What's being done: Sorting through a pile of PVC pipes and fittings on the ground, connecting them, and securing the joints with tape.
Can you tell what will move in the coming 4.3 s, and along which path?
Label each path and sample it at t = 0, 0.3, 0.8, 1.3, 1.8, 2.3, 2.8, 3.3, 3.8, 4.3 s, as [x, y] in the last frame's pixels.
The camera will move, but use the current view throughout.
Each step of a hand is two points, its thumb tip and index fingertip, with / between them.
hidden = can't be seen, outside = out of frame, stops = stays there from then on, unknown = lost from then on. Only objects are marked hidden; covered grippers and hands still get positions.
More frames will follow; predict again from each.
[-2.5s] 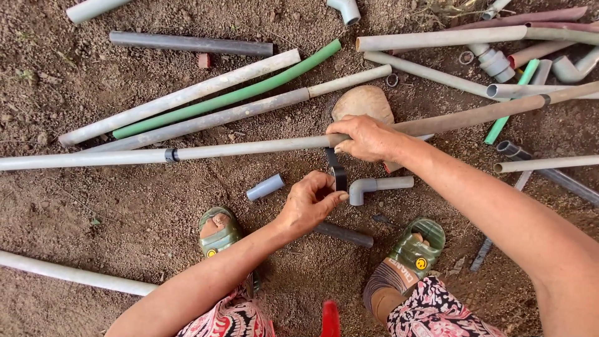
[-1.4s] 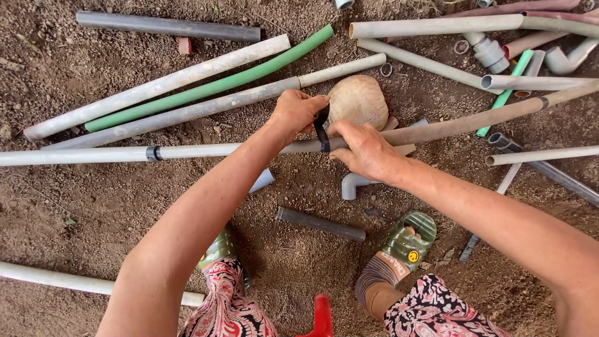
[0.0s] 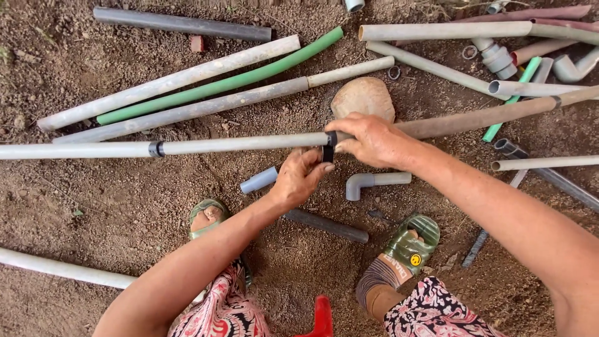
long joined PVC pipe: [299, 140] [302, 140] [306, 146] [309, 148] [306, 146] [299, 139] [300, 131] [296, 143] [295, 148] [300, 145]
black tape roll: [328, 154] [338, 176] [337, 118] [330, 108] [314, 129] [320, 152] [329, 164] [323, 169] [324, 173] [314, 174]
left hand: [331, 168]/[324, 170] [342, 191]/[336, 193] [343, 135]/[338, 140] [335, 107]/[330, 115] [332, 124]/[323, 126] [346, 148]/[329, 129] [346, 172]/[329, 146] [330, 157]/[332, 153] [328, 161]/[328, 162] [325, 161]/[328, 165]
right hand: [340, 147]/[326, 129] [341, 143]/[325, 127] [338, 159]/[339, 151] [340, 156]/[334, 141] [337, 159]/[330, 141] [329, 139]/[327, 133] [327, 129]/[329, 128] [334, 147]/[321, 132] [333, 157]/[324, 146] [328, 151]/[323, 148]

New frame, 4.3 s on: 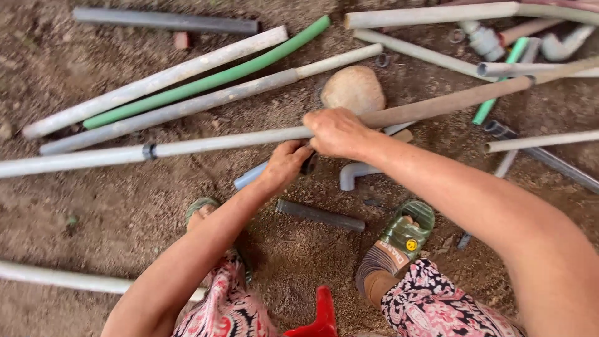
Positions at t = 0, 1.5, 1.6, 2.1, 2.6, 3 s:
long joined PVC pipe: [290, 134] [297, 115] [296, 115] [297, 122] [297, 126] [302, 126]
black tape roll: [307, 163] [296, 198] [295, 198] [294, 199] [295, 201] [296, 194]
left hand: [317, 149]/[320, 152] [299, 181]/[302, 186] stops
right hand: [319, 138]/[314, 136] [331, 123]/[328, 121] [331, 125]/[328, 123] [328, 116]/[321, 114] [334, 132]/[320, 125] [332, 115]/[329, 113]

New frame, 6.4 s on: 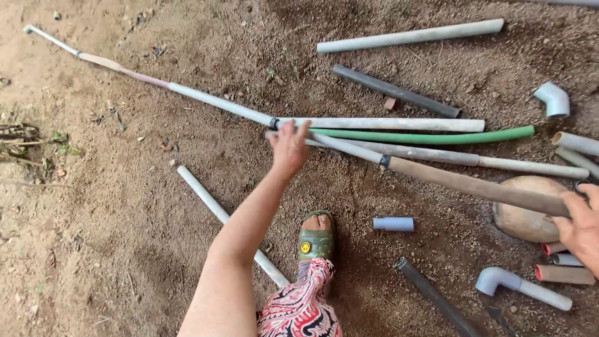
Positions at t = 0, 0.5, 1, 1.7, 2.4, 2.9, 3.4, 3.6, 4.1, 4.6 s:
long joined PVC pipe: [328, 141] [401, 162] [406, 174] [421, 178] [345, 174] [318, 165] [316, 146] [392, 165] [418, 170] [404, 177]
left hand: [307, 145]/[309, 118] [302, 131]/[302, 140] [328, 141]/[330, 121] [317, 151]/[325, 137] [309, 162]/[309, 153] [309, 176]/[309, 161] [297, 151]/[298, 148] [307, 157]/[310, 136] [335, 155]/[334, 147] [355, 169]/[345, 169]
right hand: [557, 220]/[568, 198] outside outside [583, 226]/[582, 219] unknown

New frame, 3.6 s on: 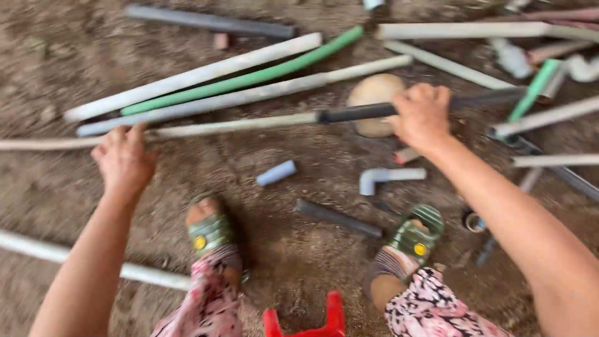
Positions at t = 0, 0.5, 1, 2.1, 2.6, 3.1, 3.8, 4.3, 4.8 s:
long joined PVC pipe: [253, 124] [268, 123] [263, 134] [269, 147] [284, 151] [292, 157] [293, 158] [290, 156] [289, 136]
left hand: [156, 153]/[143, 127] [187, 138]/[181, 128] [219, 143]/[209, 148] [266, 160]/[261, 137] [294, 166]/[293, 151] [297, 169]/[296, 158] [298, 169]/[296, 157] [298, 167]/[297, 154] [293, 147]/[292, 131]
right hand: [389, 120]/[396, 106] [449, 90]/[443, 97] [434, 133]/[432, 117] [345, 159]/[339, 144] [328, 161]/[317, 144] [318, 155]/[313, 153] [319, 155]/[318, 161] [318, 162]/[320, 160] [322, 144]/[315, 124]

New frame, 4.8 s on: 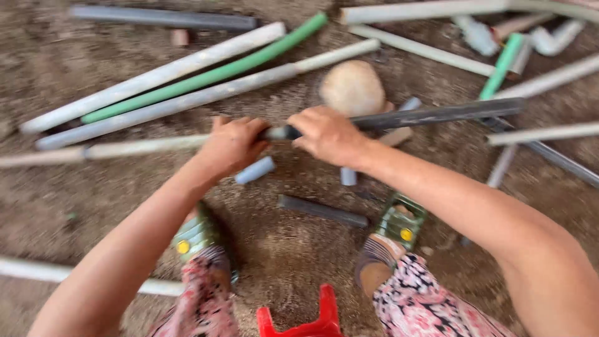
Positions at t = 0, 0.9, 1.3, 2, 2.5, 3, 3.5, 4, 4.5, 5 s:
long joined PVC pipe: [271, 134] [253, 109] [253, 109] [253, 109] [253, 109] [253, 109] [253, 109] [202, 117] [212, 115] [211, 115]
black tape roll: [460, 202] [460, 202] [466, 201] [326, 184] [322, 178] [309, 183] [223, 182] [218, 181] stops
left hand: [267, 147]/[266, 130] [227, 168]/[212, 184] [242, 172]/[236, 177] [316, 191]/[314, 175] [311, 189]/[310, 186] [311, 199]/[311, 166] [235, 200]/[225, 167] [201, 165]/[192, 139] [197, 160]/[178, 133] [196, 120]/[199, 120]
right hand: [297, 141]/[288, 121] [488, 175]/[488, 184] [469, 200]/[470, 202] [333, 180]/[330, 180] [328, 173]/[333, 178] [316, 176]/[318, 175] [398, 130]/[400, 123] [428, 98]/[440, 72] [397, 105]/[411, 86] [368, 117]/[378, 82]

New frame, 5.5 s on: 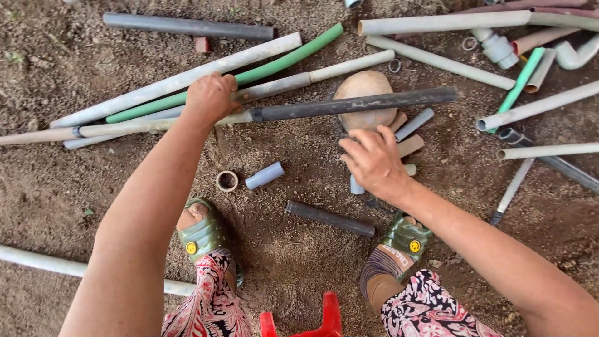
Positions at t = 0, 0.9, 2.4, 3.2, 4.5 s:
long joined PVC pipe: [234, 118] [234, 118] [235, 132] [234, 130] [239, 128]
grey and cream two-piece pipe: [239, 96] [293, 115] [542, 123] [491, 89] [491, 89]
thin off-white pipe: [550, 151] [550, 151] [550, 151] [550, 151] [581, 101]
left hand: [239, 109]/[229, 91] [278, 125]/[291, 110] [212, 139]/[215, 120] [204, 138]/[197, 115] [234, 137]/[228, 124]
right hand: [341, 156]/[339, 144] [362, 138]/[353, 113] [519, 119]/[516, 115] [543, 130]/[572, 131] [464, 101]/[464, 105]

